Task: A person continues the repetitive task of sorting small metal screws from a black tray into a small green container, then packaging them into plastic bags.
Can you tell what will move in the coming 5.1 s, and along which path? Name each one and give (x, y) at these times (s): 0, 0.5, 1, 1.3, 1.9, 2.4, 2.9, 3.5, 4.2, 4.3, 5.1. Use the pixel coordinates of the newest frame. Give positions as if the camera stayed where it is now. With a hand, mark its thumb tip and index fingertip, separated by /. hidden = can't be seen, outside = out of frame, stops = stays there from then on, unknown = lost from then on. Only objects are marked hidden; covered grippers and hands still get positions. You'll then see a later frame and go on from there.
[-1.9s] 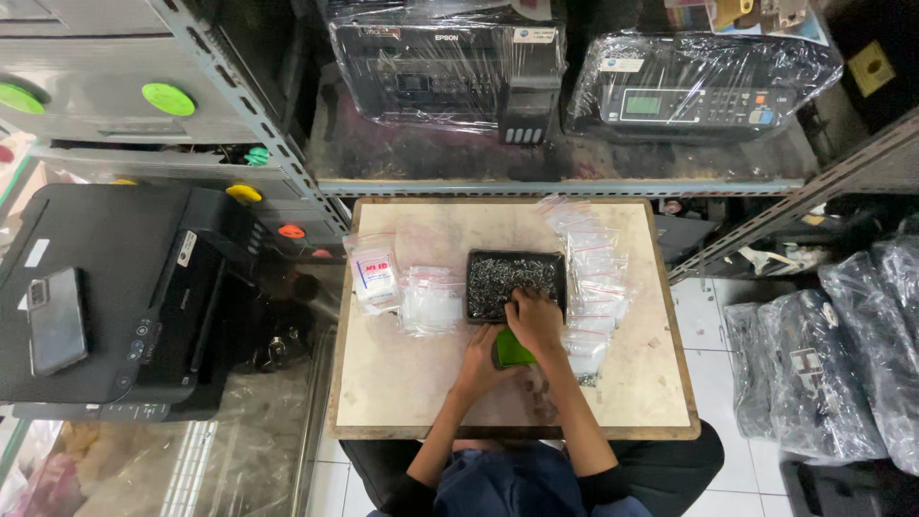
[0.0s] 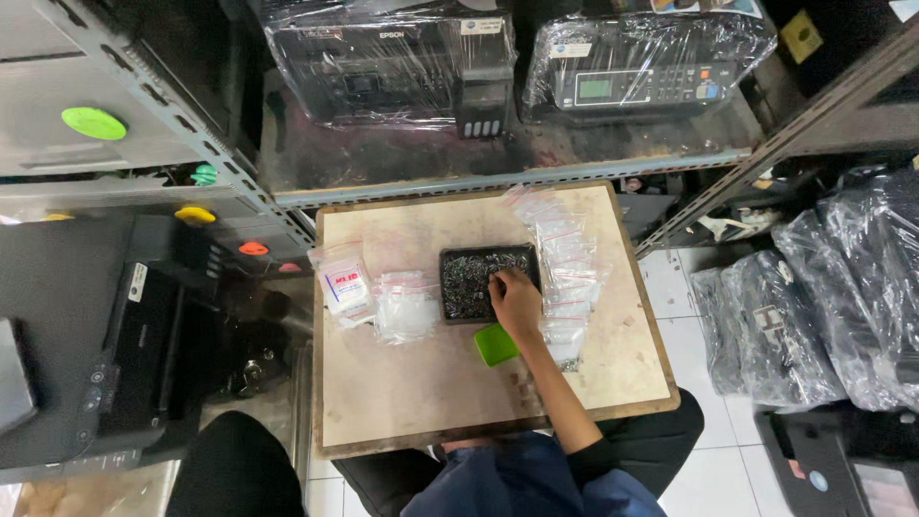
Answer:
handful of small metal screws: hidden hidden hidden hidden (494, 286) (514, 283) (494, 292) (475, 320) (465, 334) (463, 337) (448, 343)
right hand: (492, 277)/(495, 280) (491, 277)/(495, 280) (483, 294)/(485, 285) (480, 299)/(484, 291) (480, 274)/(496, 297) (511, 251)/(519, 267) (506, 264)/(489, 269) (485, 314)/(474, 301) (488, 321)/(489, 317) (490, 323)/(491, 320) (497, 335)/(492, 331)

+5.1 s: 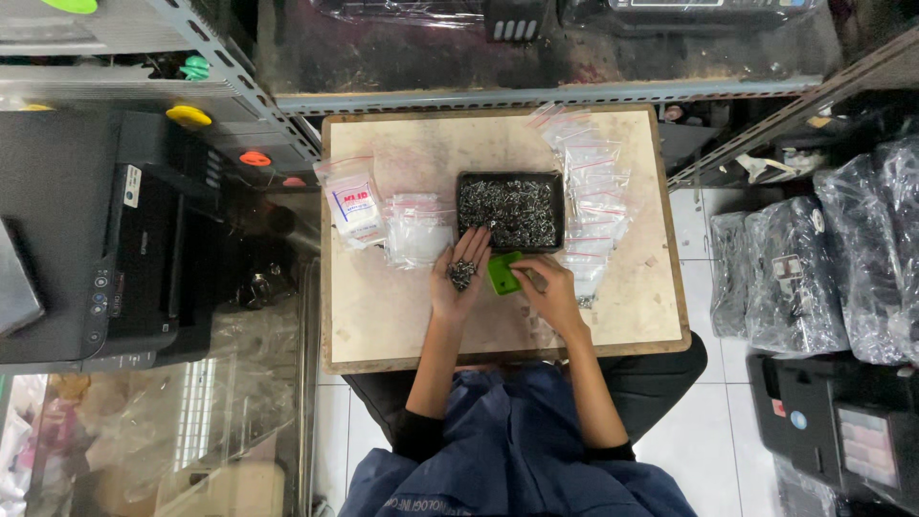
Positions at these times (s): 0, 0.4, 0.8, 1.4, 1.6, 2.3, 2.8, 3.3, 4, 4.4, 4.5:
handful of small metal screws: (461, 273) (470, 278) (480, 296) (477, 293) (461, 289) (453, 286) stops
left hand: (450, 247)/(471, 228) (459, 249)/(482, 229) (475, 261)/(498, 243) (472, 265)/(496, 253) (454, 261)/(476, 247) (445, 261)/(461, 249) stops
right hand: (515, 269)/(511, 264) (492, 276)/(481, 252) (488, 286)/(478, 282) (507, 263)/(511, 257) (515, 260)/(522, 251) (523, 257)/(531, 247) (526, 256)/(533, 247) (534, 250)/(533, 244) (530, 250)/(527, 244) (518, 258)/(522, 243) (513, 263)/(517, 248)

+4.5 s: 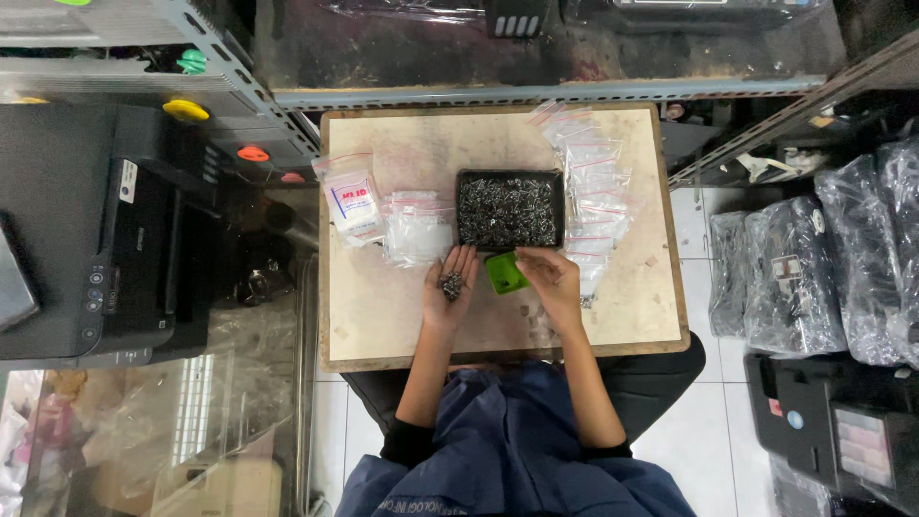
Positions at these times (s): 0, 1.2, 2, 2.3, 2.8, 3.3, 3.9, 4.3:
handful of small metal screws: (451, 286) hidden (485, 285) (460, 282) stops
left hand: (440, 258)/(458, 247) (479, 256)/(506, 245) (475, 256)/(501, 248) (450, 255)/(472, 243) stops
right hand: (513, 262)/(517, 248) (487, 288)/(473, 284) (500, 266)/(502, 258) (511, 260)/(515, 251) (525, 251)/(526, 245) (523, 253)/(522, 246) (517, 259)/(517, 246) (514, 259)/(519, 248)

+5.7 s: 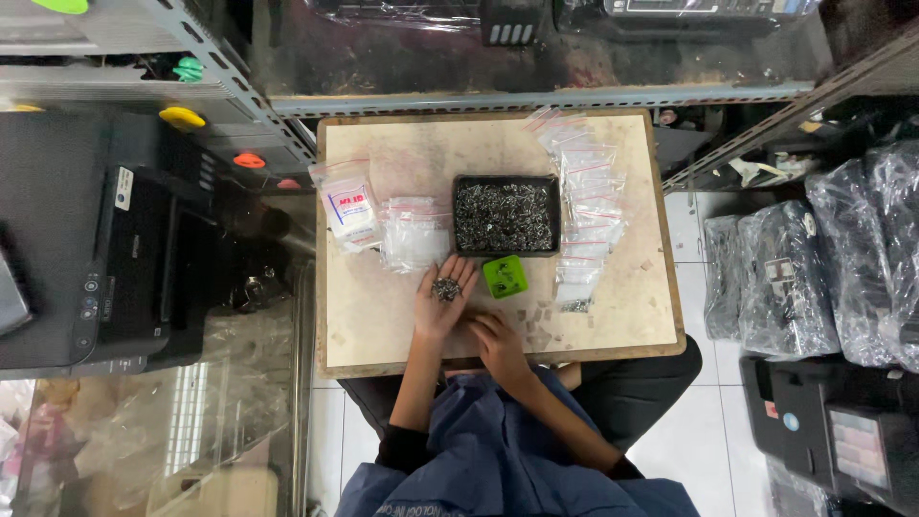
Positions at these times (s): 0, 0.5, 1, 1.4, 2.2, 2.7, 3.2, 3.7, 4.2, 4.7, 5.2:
right hand: (478, 325)/(465, 320) (501, 287)/(483, 279) (461, 284)/(453, 272) (474, 276)/(471, 265) (512, 262)/(513, 249) (510, 255)/(512, 257) (513, 252)/(514, 265) (512, 248)/(518, 269) (502, 257)/(506, 263) (514, 260)/(507, 245) (518, 258)/(513, 243)

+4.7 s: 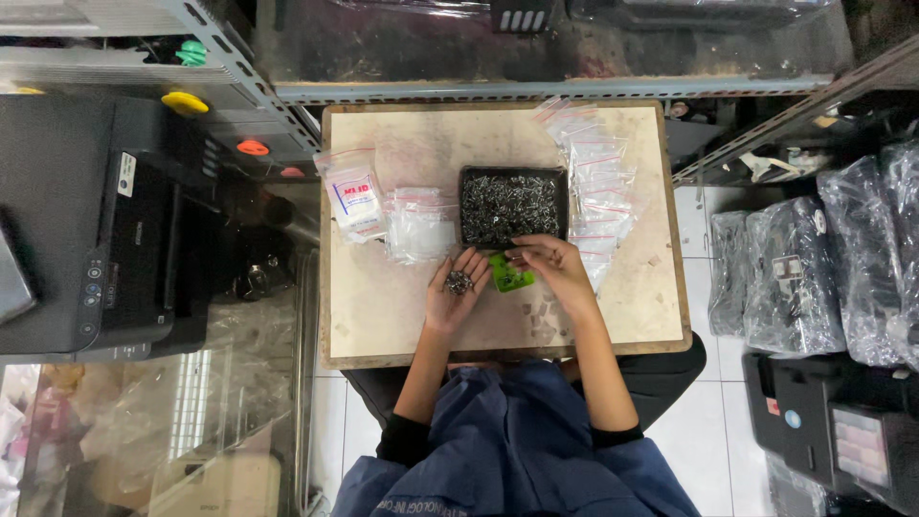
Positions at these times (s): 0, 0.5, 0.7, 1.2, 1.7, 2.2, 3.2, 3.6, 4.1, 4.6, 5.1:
handful of small metal screws: (458, 281) (458, 282) (459, 282) (458, 283) (459, 282) (460, 283) (460, 283) (458, 284) (495, 295) hidden hidden
left hand: (448, 258)/(472, 247) (447, 257)/(472, 247) (448, 257)/(473, 247) (448, 258)/(473, 247) (448, 258)/(472, 248) (449, 259)/(473, 249) (449, 258)/(474, 250) (436, 258)/(472, 248) (472, 261)/(505, 267) (527, 290)/(543, 268) (507, 290)/(495, 256)
right hand: (521, 254)/(515, 239) (525, 253)/(520, 238) (522, 256)/(519, 239) (553, 244)/(547, 228) (554, 241)/(548, 232) (586, 269)/(579, 270) (555, 230)/(529, 239) (549, 245)/(526, 250) (512, 268)/(495, 258) (502, 270)/(497, 274) (493, 265)/(490, 286)

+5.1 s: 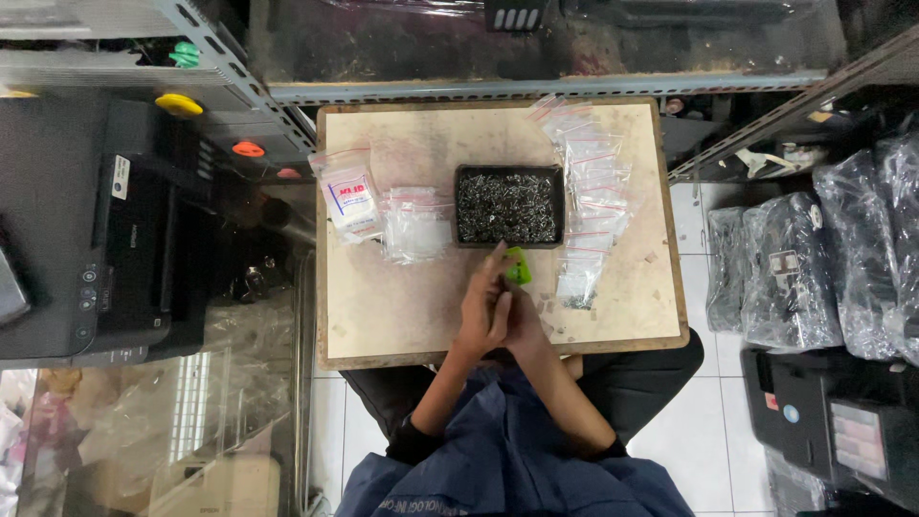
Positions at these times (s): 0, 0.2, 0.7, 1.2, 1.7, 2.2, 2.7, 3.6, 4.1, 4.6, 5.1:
left hand: (502, 289)/(489, 255) (447, 273)/(447, 253) (447, 267)/(456, 261) (451, 267)/(459, 264) (508, 289)/(480, 253) (504, 293)/(492, 254) stops
right hand: (489, 264)/(486, 285) (493, 271)/(498, 289) (511, 249)/(505, 253) (509, 243)/(503, 252) (511, 254)/(501, 252) (510, 250)/(506, 255) (507, 244)/(515, 268) (511, 248)/(509, 274) (511, 256)/(500, 257) (513, 251)/(497, 252) (513, 259)/(499, 249)

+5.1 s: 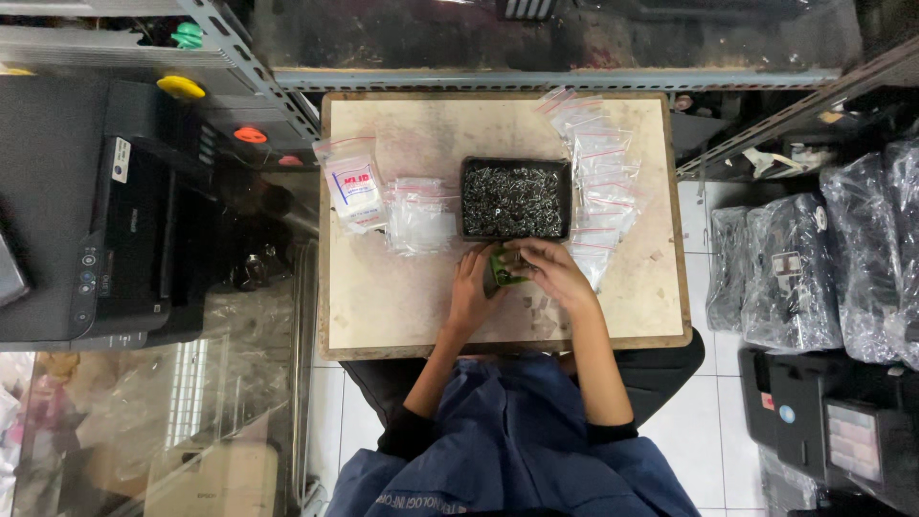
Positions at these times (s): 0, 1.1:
handful of small metal screws: (520, 260) (494, 273)
left hand: (507, 289)/(494, 248) (466, 255)/(488, 243)
right hand: (520, 253)/(505, 243) (517, 278)/(493, 245)

